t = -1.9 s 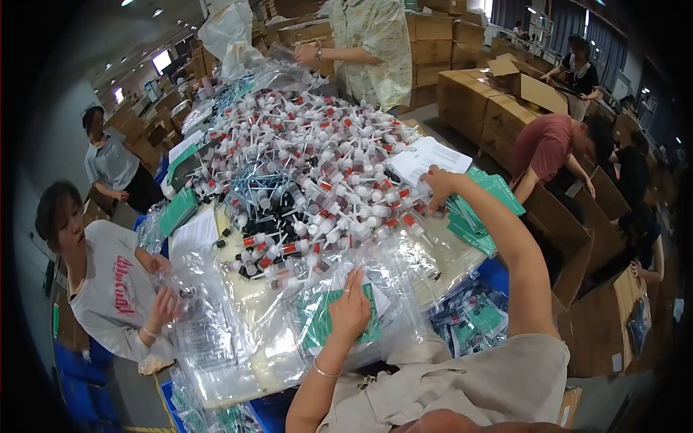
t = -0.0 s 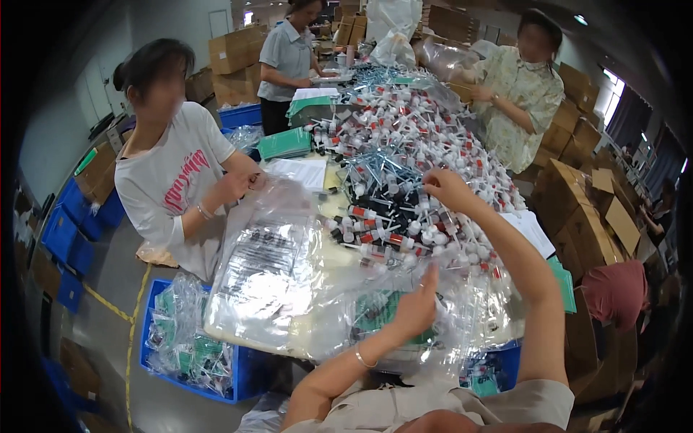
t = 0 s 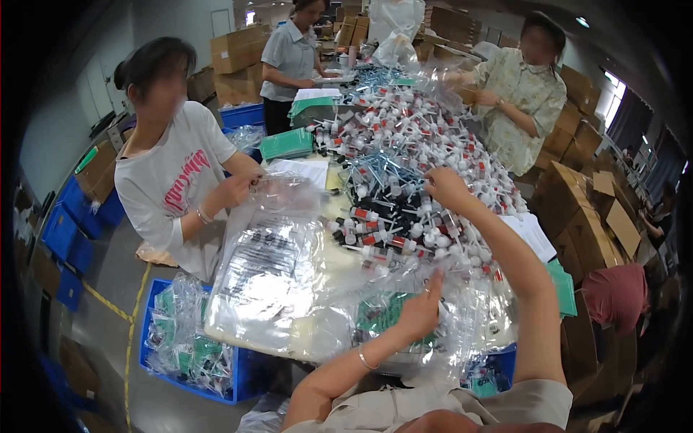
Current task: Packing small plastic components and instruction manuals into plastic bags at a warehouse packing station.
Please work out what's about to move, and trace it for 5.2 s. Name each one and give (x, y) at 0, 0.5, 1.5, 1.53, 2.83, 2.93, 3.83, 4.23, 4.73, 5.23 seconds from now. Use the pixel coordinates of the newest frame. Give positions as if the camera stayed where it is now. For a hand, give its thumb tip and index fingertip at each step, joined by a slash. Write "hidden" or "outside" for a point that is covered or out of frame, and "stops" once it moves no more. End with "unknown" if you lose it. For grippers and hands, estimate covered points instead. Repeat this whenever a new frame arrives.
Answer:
left hand: (428, 305)/(433, 269) (430, 314)/(438, 281) (435, 319)/(444, 290) (436, 318)/(445, 290) (435, 320)/(444, 293) (435, 321)/(444, 293) (434, 313)/(445, 289) (432, 313)/(443, 291) (432, 314)/(443, 290) (432, 313)/(445, 285)
right hand: (426, 187)/(427, 182) (442, 158)/(442, 155) (352, 221)/(344, 215) (356, 225)/(348, 218) (395, 212)/(389, 213) (398, 215)/(394, 216) (387, 221)/(389, 220) (386, 197)/(392, 201) (383, 236)/(395, 227) (384, 217)/(390, 208)

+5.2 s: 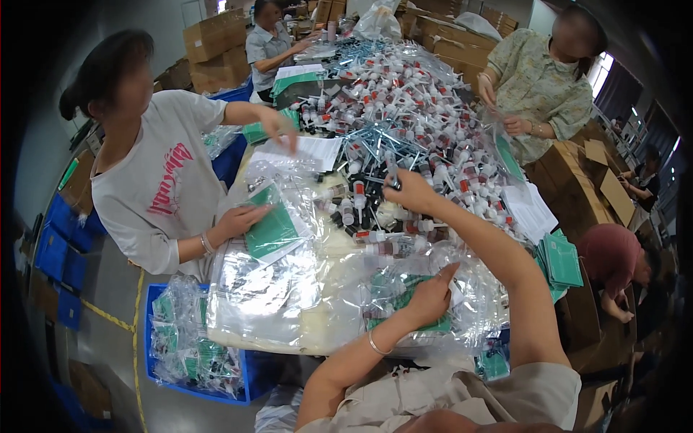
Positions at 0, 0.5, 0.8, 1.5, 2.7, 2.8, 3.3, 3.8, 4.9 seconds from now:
clear plastic bag with green manual: (409, 298) (400, 296) (394, 295) (403, 306) (405, 305) (404, 306) (405, 305) (404, 305) (371, 269)
handful of small bottles, wrench and black parts: (392, 176) (453, 274) (411, 292) hidden hidden hidden hidden hidden hidden
handful of small black plastic parts: hidden hidden hidden hidden (395, 216) (395, 220) (396, 221) (394, 188) hidden
left hand: (443, 292)/(454, 263) (440, 271)/(442, 231) (465, 296)/(483, 254) (440, 302)/(449, 268) (438, 302)/(448, 271) (438, 302)/(448, 271) (439, 302)/(449, 271) (439, 302)/(449, 271) (404, 233)/(417, 182)
right hand: (385, 195)/(389, 185) (448, 286)/(442, 276) (439, 306)/(423, 290) (404, 232)/(403, 230) (401, 231)/(395, 229) (403, 230)/(396, 228) (399, 225)/(398, 213) (394, 189)/(398, 184) (464, 284)/(460, 271)

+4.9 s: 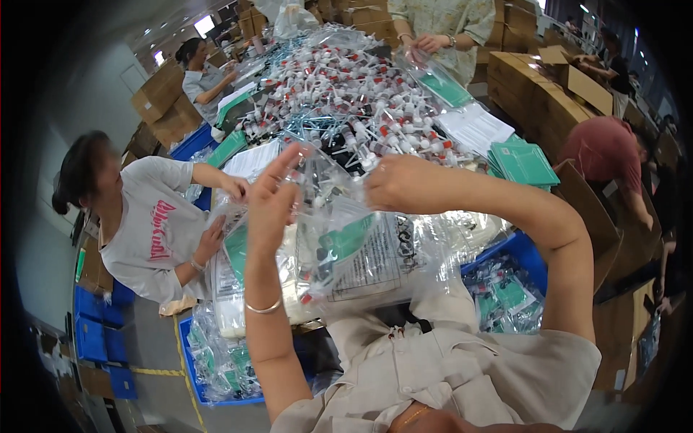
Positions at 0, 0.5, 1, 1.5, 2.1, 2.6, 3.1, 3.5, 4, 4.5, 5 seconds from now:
clear plastic bag with green manual: (334, 233) (393, 175) (546, 304) (503, 309) hidden hidden hidden hidden hidden hidden hidden
clear printed plastic bag: hidden (384, 253) (384, 253) (384, 253) (377, 249) (380, 252) (371, 253) (379, 254) (372, 256) (352, 260) (367, 252)
left hand: (295, 187)/(295, 146) (458, 115)/(475, 47) (438, 245)/(445, 228) (409, 269)/(394, 251) (400, 254)/(388, 236) (410, 253)/(404, 248) (421, 272)/(412, 255) (398, 268)/(400, 265) (372, 268)/(373, 248) (288, 266)/(304, 232) (351, 245)/(376, 233)
right hand: (382, 214)/(376, 204) (497, 158)/(492, 148) (577, 287)/(576, 282) (556, 346)/(558, 335) (439, 266)/(433, 259) (435, 237)/(435, 236) (414, 261)/(415, 267) (400, 264)/(403, 272) (389, 266)/(395, 277) (459, 227)/(461, 223) (521, 187)/(518, 177)

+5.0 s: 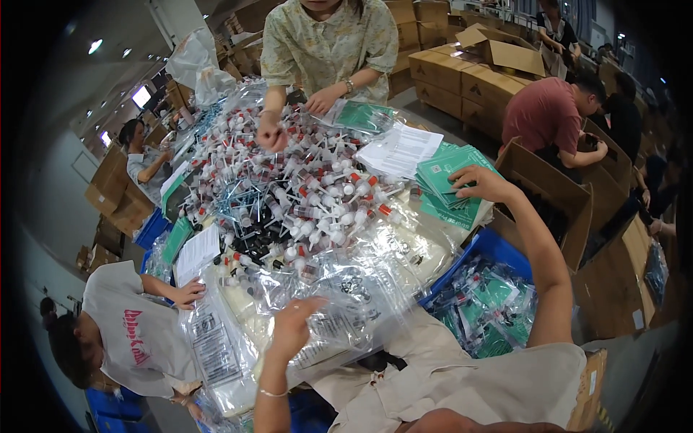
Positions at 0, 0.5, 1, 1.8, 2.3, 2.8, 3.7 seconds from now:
clear printed plastic bag: (325, 314) (341, 311) (353, 303) (356, 302) (356, 304) (339, 306) (346, 320)
green instruction manual: (455, 173) (331, 302) (348, 319) (347, 320) (346, 320) (337, 315) (345, 321)
white instruction sheet: (401, 150) (401, 150) (404, 153) (409, 155) (410, 155) (395, 124) (357, 286)
left hand: (302, 317)/(321, 301) (316, 300)/(330, 294) (332, 306)/(335, 304) (329, 312)/(332, 311) (329, 311)/(331, 309) (319, 304)/(318, 291) (322, 288)/(332, 290)
right hand: (462, 200)/(455, 189) (365, 318)/(354, 319) (426, 140)/(430, 132) (434, 146)/(447, 140) (436, 141)/(442, 137) (409, 93)/(411, 93) (350, 269)/(351, 263)

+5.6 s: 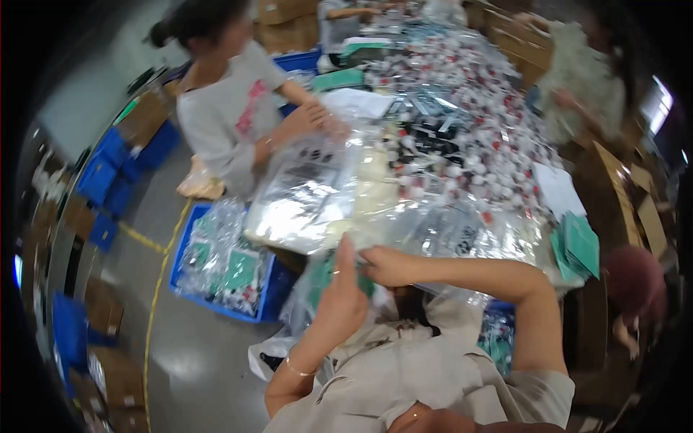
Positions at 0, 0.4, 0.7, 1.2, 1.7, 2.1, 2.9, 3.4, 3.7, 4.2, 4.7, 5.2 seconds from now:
clear printed plastic bag: (330, 287) (353, 293) (340, 175) (381, 223) (368, 233) (383, 231) (405, 230) stops
green instruction manual: (330, 281) (349, 298) (338, 186) (371, 225) (359, 237) (372, 232) (399, 230) stops
white instruction sheet: hidden hidden (355, 174) (406, 213) (391, 212) (397, 205) (427, 210) (430, 212) (432, 212) stops
handful of small white-capped bottles: hidden hidden hidden (446, 198) (477, 179) (452, 254) (374, 247) (376, 244) (378, 246) (378, 247) (379, 245) (378, 241)
handful of black parts and metal tools: hidden hidden hidden hidden hidden hidden hidden hidden hidden hidden (412, 143) (431, 138)
left hand: (354, 290)/(346, 242) (330, 275)/(339, 228) (288, 169)/(306, 107) (407, 251)/(429, 225) (405, 251)/(415, 216) (420, 240)/(434, 204) (435, 250)/(446, 222) (436, 254)/(450, 231) stops
right hand: (365, 272)/(362, 271) (411, 243)/(405, 232) (469, 206)/(474, 202) (443, 216)/(446, 208) (469, 184)/(472, 179) (435, 239)/(428, 247) (450, 199)/(450, 203) (426, 176)/(430, 175) (441, 146)/(439, 140) (421, 155)/(420, 153) (415, 155)/(416, 148) (433, 140)/(433, 145)

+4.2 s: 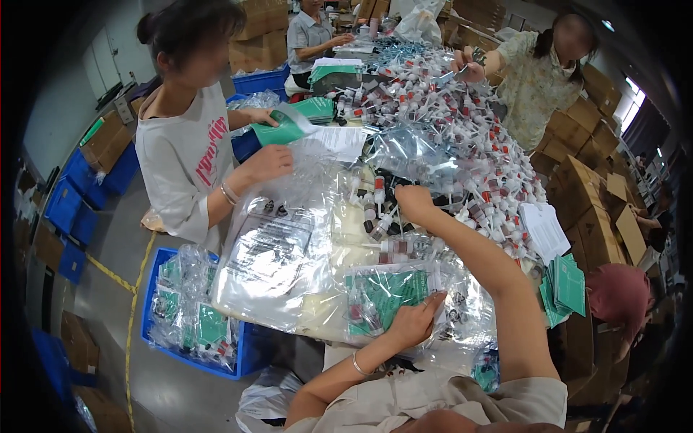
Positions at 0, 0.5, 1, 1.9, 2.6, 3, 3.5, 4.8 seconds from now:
handful of small white-capped bottles: (362, 314) (362, 311) (361, 307) (360, 311) (362, 309) (361, 311) (356, 311) (348, 303)
handful of black parts and metal tools: hidden (393, 188) (415, 184) (408, 217) (419, 201) (406, 196) (442, 248) hidden
left hand: (428, 316)/(442, 292) (428, 315)/(443, 292) (426, 315)/(442, 292) (426, 314)/(439, 295) (428, 312)/(441, 293) (425, 315)/(441, 294) (415, 296)/(420, 272) (421, 298)/(430, 267)
right hand: (403, 203)/(402, 199) (397, 203)/(397, 193) (418, 187)/(417, 192) (411, 231)/(412, 218) (419, 211)/(415, 197) (409, 205)/(409, 196) (444, 245)/(434, 242) (454, 279)/(446, 285)

